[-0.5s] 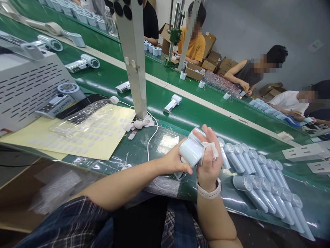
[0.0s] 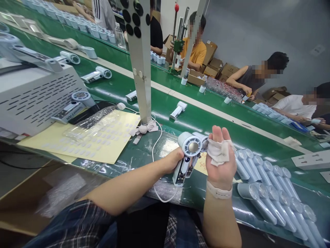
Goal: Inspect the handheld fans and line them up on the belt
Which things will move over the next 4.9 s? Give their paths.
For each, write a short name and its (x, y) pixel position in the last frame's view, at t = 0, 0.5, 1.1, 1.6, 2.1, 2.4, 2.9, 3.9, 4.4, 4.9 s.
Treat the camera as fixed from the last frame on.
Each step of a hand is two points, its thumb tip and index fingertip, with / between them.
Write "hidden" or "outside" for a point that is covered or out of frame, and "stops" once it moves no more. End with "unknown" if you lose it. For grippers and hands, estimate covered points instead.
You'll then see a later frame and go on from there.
white wiping cloth: (218, 152) (224, 152) (188, 143) (188, 143) hidden hidden hidden hidden hidden hidden
white charging cable: (156, 192) (156, 192) (166, 174) (169, 172) (175, 169) stops
light blue handheld fan: (186, 156) (178, 153) (172, 138) (168, 137) (169, 132) (194, 145) (189, 141) (184, 137) (186, 140) (187, 141)
light blue handheld fan: (196, 157) (194, 153) (183, 132) (180, 131) (178, 127) (208, 140) (208, 146) stops
left hand: (181, 152)/(188, 167) (166, 140)/(182, 161) (156, 137)/(177, 141) (154, 132)/(175, 140) (161, 132)/(178, 133) (189, 144)/(192, 147) (194, 154)/(192, 143) (188, 145)/(186, 139) (192, 147)/(189, 143) (194, 149)/(188, 140)
right hand: (227, 142)/(222, 132) (235, 140)/(229, 131) (182, 163)/(173, 168) (185, 155)/(184, 165) (193, 156)/(189, 157) (198, 155)/(199, 144) (203, 154)/(204, 148) (204, 152)/(202, 153) (205, 152)/(202, 151) (210, 149)/(203, 152)

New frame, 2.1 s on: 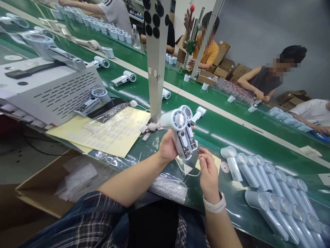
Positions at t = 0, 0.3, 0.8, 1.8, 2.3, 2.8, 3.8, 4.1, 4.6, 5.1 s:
light blue handheld fan: (179, 132) (202, 147) (197, 142) (192, 138) (194, 141) (195, 143) (202, 149) (193, 145) (191, 137) (197, 144)
light blue handheld fan: (188, 127) (217, 142) (216, 149) (214, 151) (214, 151) (215, 151) (216, 160) (211, 158) (199, 160) (214, 159)
left hand: (171, 131)/(187, 133) (198, 146)/(200, 149) (202, 156)/(200, 145) (196, 146)/(194, 140) (199, 149)/(196, 144) (202, 151)/(196, 141) (201, 148)/(198, 144) (197, 147)/(198, 145) (202, 149)/(192, 137) (199, 146)/(199, 139)
right hand: (201, 158)/(196, 158) (205, 157)/(207, 146) (211, 157)/(212, 150) (212, 155)/(209, 155) (213, 154)/(210, 154) (219, 153)/(210, 155) (224, 156)/(213, 156) (220, 155)/(210, 158) (203, 158)/(199, 153) (219, 155)/(210, 158)

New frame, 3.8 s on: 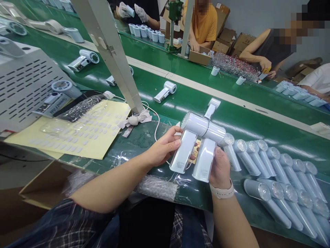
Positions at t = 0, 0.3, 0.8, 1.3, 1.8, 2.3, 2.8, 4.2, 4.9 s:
light blue handheld fan: (187, 141) (177, 138) (177, 127) (183, 136) (182, 141) (189, 144) (189, 144) (168, 136) (241, 163)
light blue handheld fan: (207, 152) (201, 150) (187, 153) (206, 150) (208, 150) (208, 148) (207, 149) (226, 172) (251, 153)
left hand: (183, 142)/(184, 135) (180, 140)/(184, 136) (189, 140)/(179, 127) (183, 138)/(186, 128) (189, 147)/(190, 134) (189, 144)/(186, 134) (189, 141)/(185, 133) (170, 130)/(165, 119) (191, 149)/(189, 135)
right hand: (216, 147)/(205, 147) (210, 146)/(200, 150) (191, 151)/(188, 145) (211, 146)/(201, 149) (216, 146)/(206, 147) (213, 142)/(207, 139) (209, 141)/(204, 140) (227, 186)/(240, 154) (243, 180)/(267, 145)

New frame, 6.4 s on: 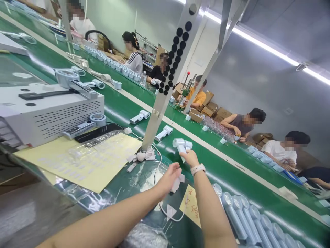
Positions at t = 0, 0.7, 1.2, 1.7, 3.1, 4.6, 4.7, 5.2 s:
white charging cable: (162, 209) (161, 215) (162, 212) (157, 214) (162, 211) (157, 173) stops
light blue handheld fan: (180, 147) (175, 167) (171, 164) (171, 165) (168, 163) (176, 178) (183, 180) (185, 172)
light blue handheld fan: (188, 147) (181, 165) (178, 162) (178, 162) (175, 159) hidden (184, 174) (194, 180)
left hand: (182, 170)/(181, 166) (173, 162)/(178, 166) (164, 156)/(174, 165) (164, 161)/(173, 169) (159, 159)/(170, 164) (170, 169)/(180, 184) (180, 182)/(186, 182) (181, 168)/(186, 173)
right hand: (177, 155)/(180, 158) (181, 197)/(178, 195) (169, 196)/(168, 198) (174, 188)/(169, 199) (180, 187)/(174, 197) unknown

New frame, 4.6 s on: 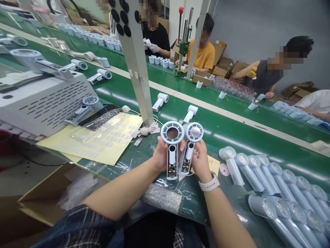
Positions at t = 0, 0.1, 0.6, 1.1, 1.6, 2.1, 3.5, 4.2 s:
light blue handheld fan: (172, 147) (180, 149) (184, 140) (187, 150) (185, 151) hidden (171, 157) (171, 157)
light blue handheld fan: hidden (191, 142) (202, 146) (200, 153) (192, 155) (184, 159) (175, 168) (174, 167)
left hand: (163, 139)/(182, 152) (178, 150)/(189, 149) (180, 136)/(190, 140) (184, 158)/(187, 139) (187, 157)/(187, 151) (186, 153)/(182, 153) (126, 143)/(130, 142) (125, 144)/(129, 141)

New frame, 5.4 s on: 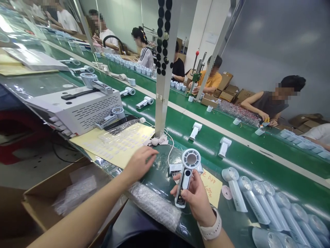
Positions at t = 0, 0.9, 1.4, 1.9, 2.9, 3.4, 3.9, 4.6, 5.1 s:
light blue handheld fan: (176, 169) (189, 153) (190, 157) (190, 157) (190, 159) (189, 158) (187, 161) (189, 163) (191, 161)
light blue handheld fan: (187, 176) (205, 165) (204, 167) (206, 166) (207, 168) (208, 166) (209, 168) (207, 171) (210, 172)
left hand: (155, 154)/(158, 153) (193, 163)/(191, 156) (194, 167)/(192, 162) (193, 167)/(191, 161) (193, 166)/(194, 163) (194, 162)/(192, 158) (191, 155)/(189, 156) (193, 166)/(193, 160) (192, 161)/(194, 157)
right hand: (183, 192)/(184, 172) (202, 170)/(201, 168) (200, 170)/(201, 165) (202, 171)/(204, 164) (204, 170)/(202, 167) (205, 168)/(205, 168) (216, 164)/(203, 168) (213, 167)/(204, 164) (217, 169)/(210, 166)

